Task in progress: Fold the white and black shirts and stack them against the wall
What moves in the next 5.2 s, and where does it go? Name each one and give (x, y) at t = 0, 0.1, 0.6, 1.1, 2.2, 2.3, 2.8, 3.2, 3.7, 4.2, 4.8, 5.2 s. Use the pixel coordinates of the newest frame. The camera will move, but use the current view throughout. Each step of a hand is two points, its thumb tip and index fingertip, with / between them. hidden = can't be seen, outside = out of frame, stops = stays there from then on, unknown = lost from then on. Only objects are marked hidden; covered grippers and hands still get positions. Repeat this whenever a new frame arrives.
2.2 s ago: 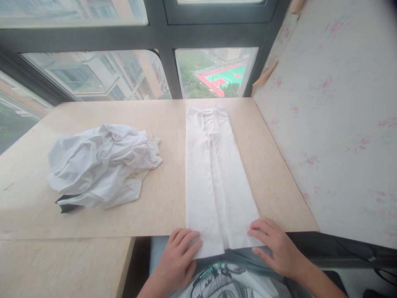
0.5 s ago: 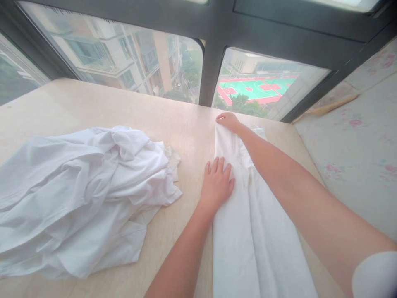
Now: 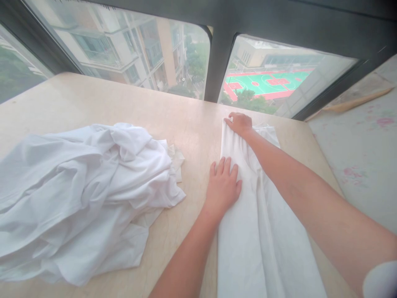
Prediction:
left hand: (239, 181)/(236, 166) (239, 180)/(236, 166) (239, 179)/(236, 164) (238, 179)/(237, 164) (252, 173)/(254, 167) (256, 169)/(260, 167) (257, 165)/(260, 164) (260, 166)/(261, 163) (267, 169)/(262, 165) (259, 166)/(259, 170) (259, 167)/(256, 171) (255, 166)/(256, 169)
right hand: (225, 119)/(228, 118) (225, 119)/(230, 119) (227, 112)/(231, 114) (273, 115)/(268, 119) (262, 127)/(262, 129) (261, 126)/(263, 129) (262, 125)/(264, 129) (262, 126)/(263, 129) stops

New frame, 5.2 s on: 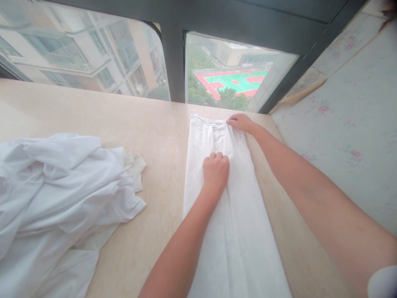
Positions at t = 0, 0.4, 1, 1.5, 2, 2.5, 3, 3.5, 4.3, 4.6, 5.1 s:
white trousers: (228, 199) (228, 199) (228, 198) (228, 199) (228, 205) (224, 213) (224, 213) (224, 213) (227, 222) (233, 254) (234, 227)
left hand: (222, 164)/(224, 167) (223, 165)/(223, 168) (221, 164)/(223, 167) (222, 164)/(222, 166) (237, 177)/(233, 164) (241, 206)/(236, 185) (212, 290)/(216, 261) unknown
right hand: (228, 123)/(229, 126) (228, 123)/(229, 125) (226, 123)/(228, 125) (227, 122)/(228, 123) (230, 133)/(227, 127) (225, 133)/(226, 125) (222, 160)/(224, 149) outside/(263, 280) outside outside (345, 236)/(313, 211)

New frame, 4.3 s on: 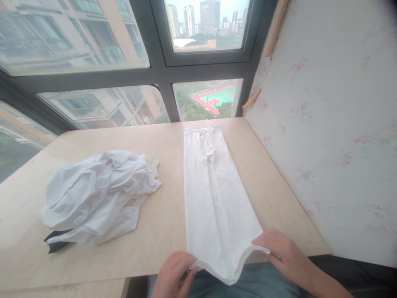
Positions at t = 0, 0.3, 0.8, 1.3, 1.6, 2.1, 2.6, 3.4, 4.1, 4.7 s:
white trousers: (216, 190) (219, 205) (218, 189) (212, 175) (212, 176) (213, 173) (214, 175) (211, 167) (212, 175) (214, 178)
right hand: (264, 250)/(252, 249) (286, 296)/(278, 295) (250, 162)/(244, 159) (233, 145)/(231, 143) (227, 141)/(227, 142) (222, 132)/(223, 133) (226, 139)/(227, 136) (247, 184)/(244, 181) (247, 191)/(244, 188) (253, 204)/(248, 193)

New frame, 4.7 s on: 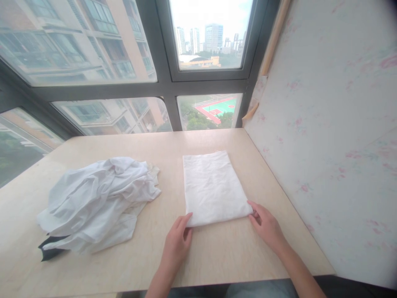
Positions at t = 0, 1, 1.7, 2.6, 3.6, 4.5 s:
white trousers: (213, 188) (216, 192) (230, 171) (237, 150) stops
left hand: (188, 229)/(193, 216) (183, 205)/(184, 209) stops
right hand: (253, 216)/(248, 204) (204, 199)/(207, 185) (222, 176)/(222, 168) (229, 153)/(230, 148) (229, 151)/(230, 146) (208, 172)/(206, 166)

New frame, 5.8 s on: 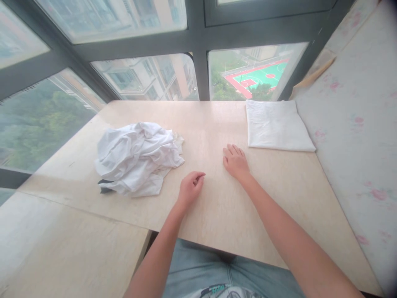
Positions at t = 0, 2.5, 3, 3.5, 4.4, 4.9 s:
left hand: (200, 177)/(204, 176) (256, 182)/(258, 169) (256, 182)/(258, 169) (240, 172)/(232, 160) (233, 178)/(238, 165) (240, 183)/(241, 167)

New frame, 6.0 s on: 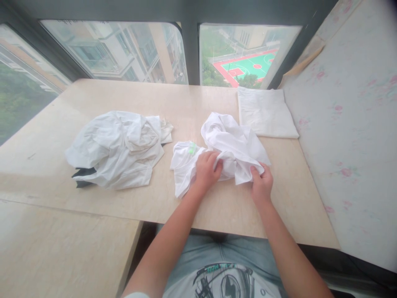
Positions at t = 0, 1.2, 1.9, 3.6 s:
left hand: (221, 162)/(222, 158) (197, 161)/(198, 162) (242, 181)/(243, 176) (238, 198)/(245, 190)
right hand: (252, 166)/(253, 164) (253, 169)/(245, 167) (212, 174)/(201, 169) (185, 179)/(188, 179)

